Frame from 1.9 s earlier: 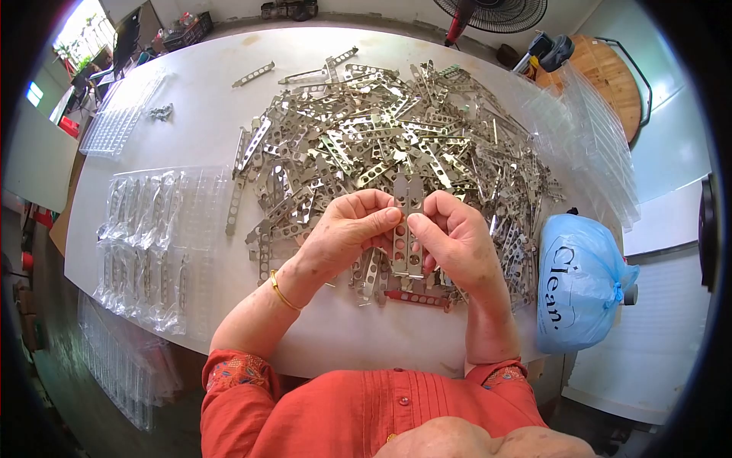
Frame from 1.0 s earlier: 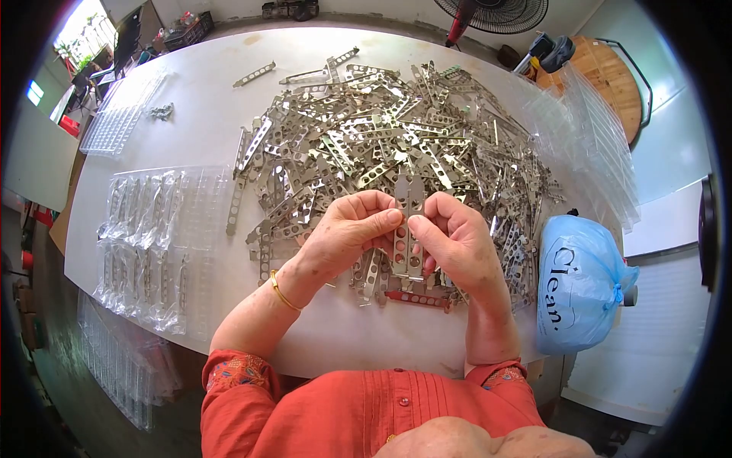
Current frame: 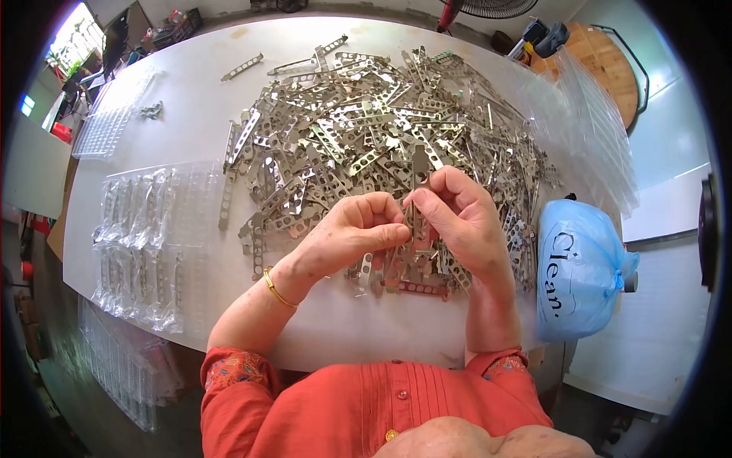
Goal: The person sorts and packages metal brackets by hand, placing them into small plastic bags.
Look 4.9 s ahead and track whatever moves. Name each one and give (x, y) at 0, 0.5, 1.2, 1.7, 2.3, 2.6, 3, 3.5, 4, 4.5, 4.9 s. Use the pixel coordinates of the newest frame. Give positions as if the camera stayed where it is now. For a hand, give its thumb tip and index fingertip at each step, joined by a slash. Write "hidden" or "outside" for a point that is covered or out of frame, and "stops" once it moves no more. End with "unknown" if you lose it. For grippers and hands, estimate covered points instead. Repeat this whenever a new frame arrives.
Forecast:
perforated metal bracket: (407, 227) (409, 234) (389, 209) (394, 217) (389, 238) (396, 221) (392, 224) (389, 230) (388, 236) (387, 244) (391, 246)
perforated metal bracket: (420, 206) (429, 197) (408, 207) (399, 217) hidden hidden hidden hidden hidden hidden hidden
left hand: (409, 229)/(401, 229) (402, 222)/(404, 232) (383, 190)/(387, 199) (385, 194)/(388, 204) (385, 210)/(383, 218) (384, 207)/(384, 211) (381, 203)/(382, 209) (383, 199)/(397, 193) (386, 207)/(406, 194) (383, 212)/(406, 216) (385, 215)/(407, 219)
right hand: (422, 195)/(426, 202) (433, 188)/(433, 189) (408, 194)/(413, 206) (399, 204)/(409, 207) (398, 233)/(405, 161) (387, 251)/(412, 153) (384, 294)/(396, 166) (383, 289)/(385, 178) (389, 280)/(383, 179) (388, 299)/(375, 186) (390, 294)/(373, 185)

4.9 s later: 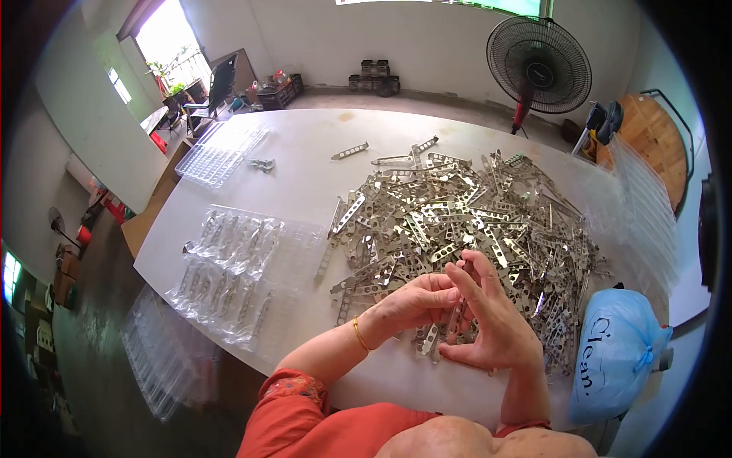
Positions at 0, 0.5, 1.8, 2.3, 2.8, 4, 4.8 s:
perforated metal bracket: (455, 311) (456, 339) (480, 289) (471, 296) (463, 303) (485, 300) (493, 324)
left hand: (455, 289)/(470, 295) (453, 335)/(463, 338) (473, 302)/(468, 304) (463, 284)/(461, 296) (467, 291)/(464, 304) (478, 310)/(473, 319) (480, 311)/(476, 324)
right hand: (448, 349)/(451, 266) (467, 337)/(469, 307) (500, 292)/(507, 286) (580, 303)/(590, 301) (656, 343)/(655, 344) (636, 342)/(638, 340) (650, 359)/(652, 351)

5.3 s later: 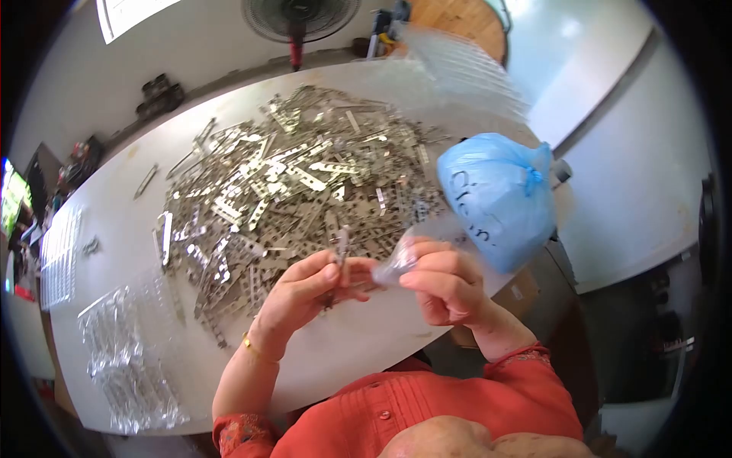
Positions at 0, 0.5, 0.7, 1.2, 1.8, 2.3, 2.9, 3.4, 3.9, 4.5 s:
perforated metal bracket: (340, 261) (302, 272) (300, 280) (275, 256) (296, 273) (281, 263) (288, 265) (294, 270) (296, 267) (287, 264)
small clear plastic bag: (409, 250) (352, 264) (352, 262) (318, 243) (323, 238) (329, 229) (343, 219) (343, 241) (311, 222) (328, 225)
left hand: (335, 258)/(345, 275) (297, 270)/(310, 278) (293, 273)/(304, 282) (276, 260)/(288, 270) (292, 272)/(303, 275) (281, 264)/(292, 268) (287, 268)/(298, 277) (290, 269)/(301, 278) (293, 271)/(304, 275) (284, 267)/(301, 270)
right hand: (421, 271)/(414, 274) (344, 299)/(335, 302) (335, 302)/(327, 310) (332, 301)/(324, 291) (322, 226)/(324, 234) (312, 242)/(312, 247) (335, 224)/(339, 229) (333, 239)/(340, 238) (322, 248)/(324, 251) (336, 238)/(337, 239)

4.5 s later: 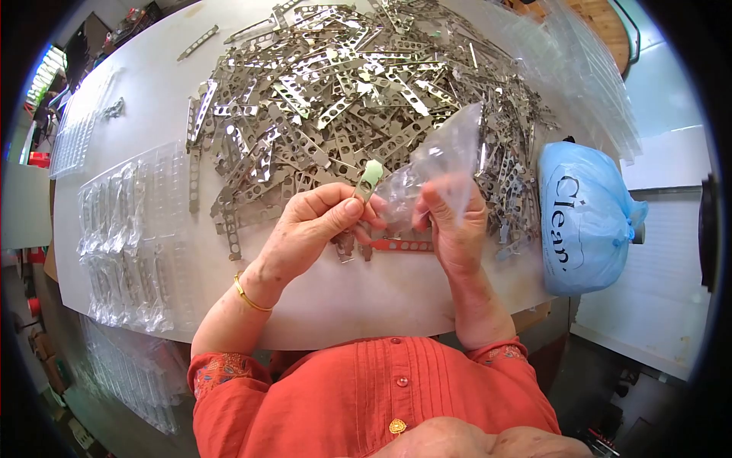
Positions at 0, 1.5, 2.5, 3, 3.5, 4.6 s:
small clear plastic bag: (435, 169) (461, 201) (480, 180) (477, 185) (478, 183) (442, 222)
left hand: (356, 200)/(375, 209) (353, 198)/(369, 210) (352, 201)/(361, 219) (370, 216)/(366, 236) (366, 213)/(363, 233) (385, 245)/(387, 205)
right hand: (437, 190)/(435, 189) (431, 184)/(428, 191) (456, 175)/(443, 182) (451, 178)/(440, 184) (450, 179)/(442, 186) (382, 243)/(381, 230)

